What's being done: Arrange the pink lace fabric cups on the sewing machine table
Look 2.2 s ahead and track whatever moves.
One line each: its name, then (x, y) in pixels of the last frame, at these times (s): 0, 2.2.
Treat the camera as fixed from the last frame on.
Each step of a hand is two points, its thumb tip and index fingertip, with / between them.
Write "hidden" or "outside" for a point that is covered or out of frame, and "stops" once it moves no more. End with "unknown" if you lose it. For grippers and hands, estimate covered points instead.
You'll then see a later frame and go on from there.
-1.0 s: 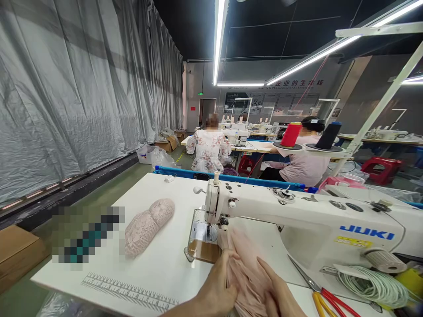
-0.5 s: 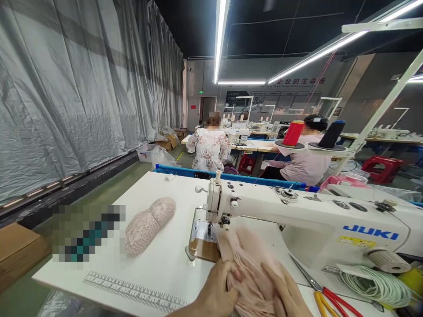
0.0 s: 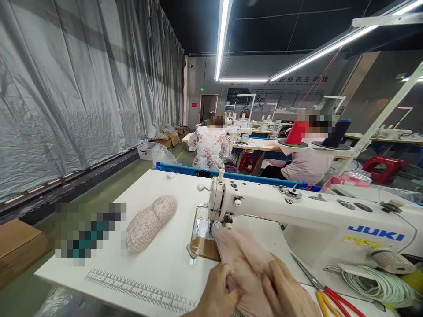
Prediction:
thick stack of pink lace cups: (151, 222) (165, 251)
left hand: (236, 296)/(237, 287) (154, 274)/(162, 237)
right hand: (267, 272)/(267, 278) (175, 254)/(159, 228)

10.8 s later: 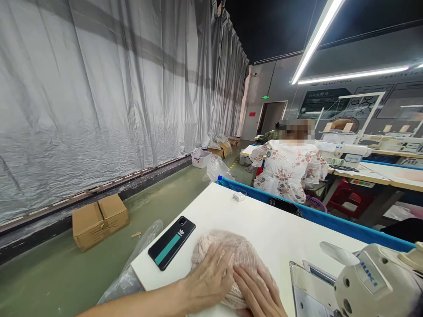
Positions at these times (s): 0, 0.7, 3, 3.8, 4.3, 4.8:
thick stack of pink lace cups: (228, 264) (226, 222) (226, 228) stops
stack of sheer pink cups: hidden hidden (231, 302) outside (251, 314) (260, 303)
left hand: (226, 273)/(232, 266) (217, 238)/(231, 219) outside outside unknown
right hand: (239, 294)/(234, 268) (248, 241)/(246, 234) outside outside outside outside

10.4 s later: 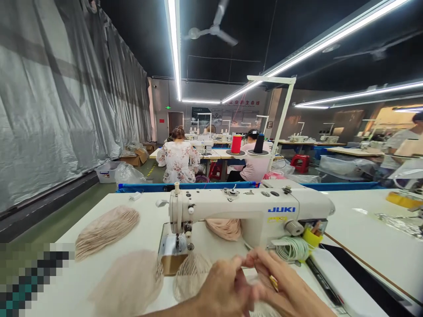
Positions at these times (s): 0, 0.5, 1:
single sheer pink fabric piece: (254, 295) outside outside
left hand: (266, 290)/(255, 274) outside outside

